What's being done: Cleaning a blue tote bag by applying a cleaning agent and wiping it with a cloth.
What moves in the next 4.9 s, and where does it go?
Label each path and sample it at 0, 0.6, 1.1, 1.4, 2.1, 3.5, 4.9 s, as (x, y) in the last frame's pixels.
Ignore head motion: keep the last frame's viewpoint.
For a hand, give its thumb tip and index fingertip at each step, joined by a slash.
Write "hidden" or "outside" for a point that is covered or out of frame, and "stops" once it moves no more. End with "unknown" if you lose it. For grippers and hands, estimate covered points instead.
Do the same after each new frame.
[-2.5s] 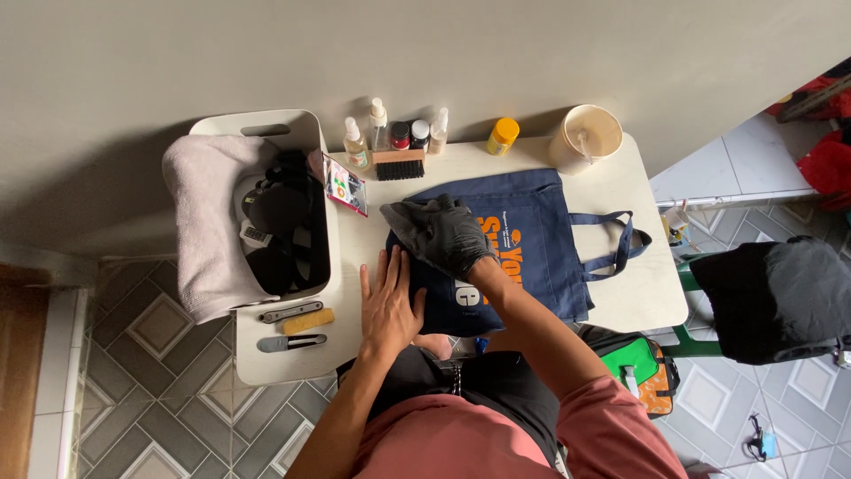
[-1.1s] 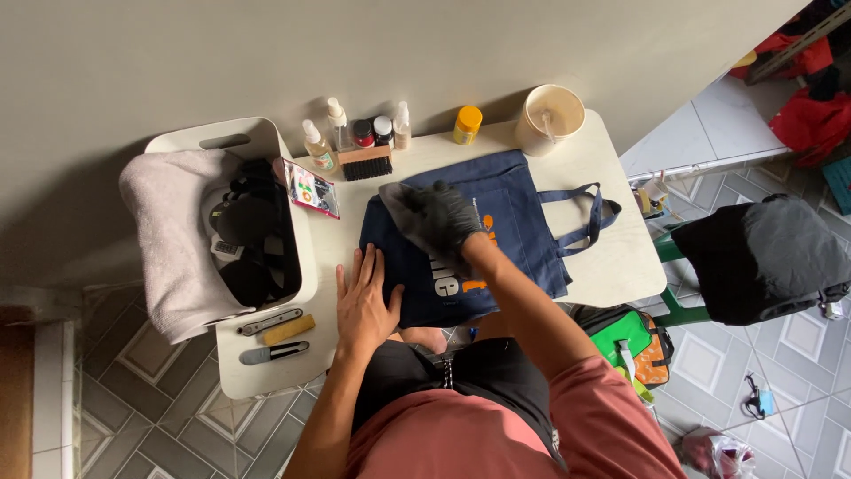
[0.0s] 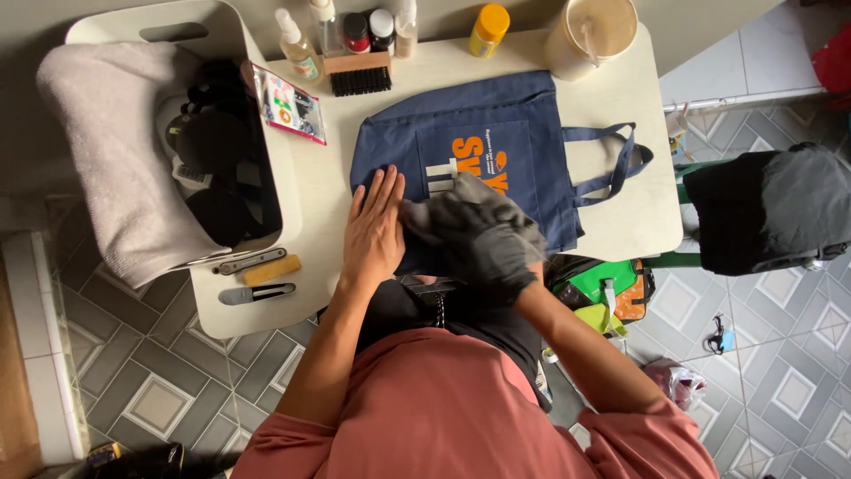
blue tote bag: (465, 176) (465, 176) (465, 176) (465, 176) (465, 176) (465, 176) (581, 277)
gray cloth: (465, 213) (415, 182) (593, 162) (491, 178) (500, 118) (410, 199) (355, 302)
left hand: (395, 217)/(401, 176) (399, 215)/(397, 179) (404, 213)/(397, 180) (509, 256)/(503, 213) (518, 175)/(534, 142) (442, 252)/(435, 229) (328, 298)/(352, 270)
right hand: (437, 256)/(431, 228) (386, 198)/(399, 162) (583, 135)/(581, 130) (560, 193)/(577, 134) (518, 191)/(541, 146) (527, 185)/(538, 155) (724, 243)/(707, 224)

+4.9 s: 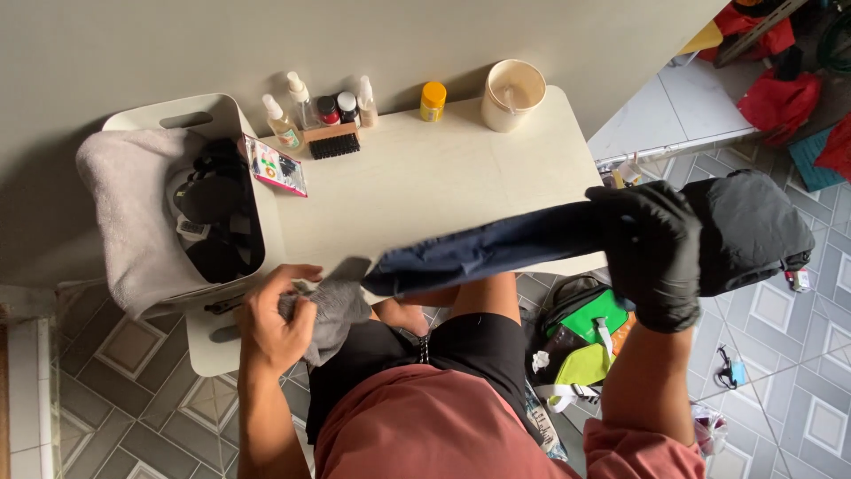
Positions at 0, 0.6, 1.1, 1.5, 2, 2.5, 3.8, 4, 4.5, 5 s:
blue tote bag: (499, 247) (462, 245) (488, 232) (713, 242) (730, 271) (688, 197) (452, 213) stops
gray cloth: (330, 317) (325, 334) (336, 239) (376, 217) (539, 209) (418, 306) (339, 263) stops
left hand: (299, 299)/(320, 274) (292, 306)/(312, 294) (302, 243)/(257, 221) (413, 218)/(407, 189) (560, 254)/(576, 245) (417, 288)/(438, 293) (363, 239)/(355, 226) (380, 199)/(364, 169) (387, 165)/(383, 173) (377, 158)/(381, 157)
right hand: (608, 211)/(589, 196) (506, 171)/(511, 135) (461, 296)/(461, 252) (702, 320)/(714, 321) (715, 329)/(743, 341) (662, 312)/(680, 303) (527, 235)/(535, 203) (462, 277)/(456, 241) (434, 293)/(426, 270) (440, 286)/(438, 272)

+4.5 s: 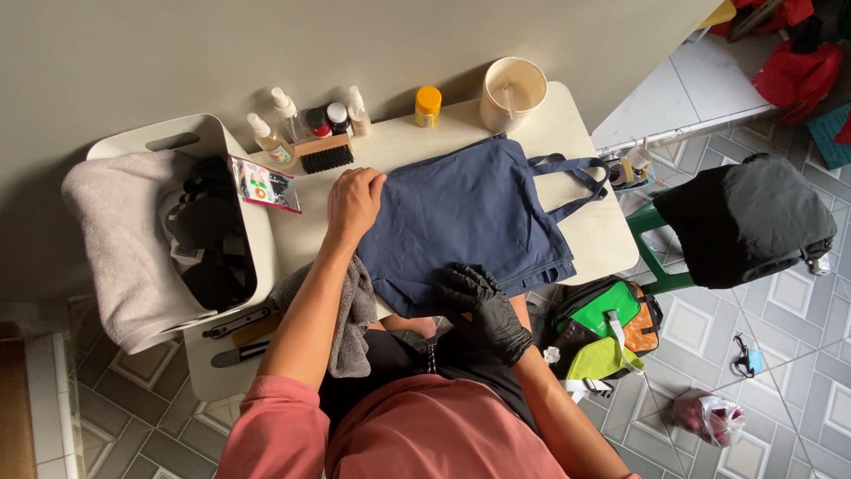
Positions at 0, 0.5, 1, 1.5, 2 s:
left hand: (383, 177)/(380, 185) (372, 171)/(376, 169) (370, 168)/(377, 167) (406, 303)/(403, 303) (422, 286)/(421, 295)
right hand: (437, 308)/(428, 286) (443, 300)/(441, 286) (439, 299)/(432, 292) (493, 292)/(480, 271) (523, 264)/(509, 255)

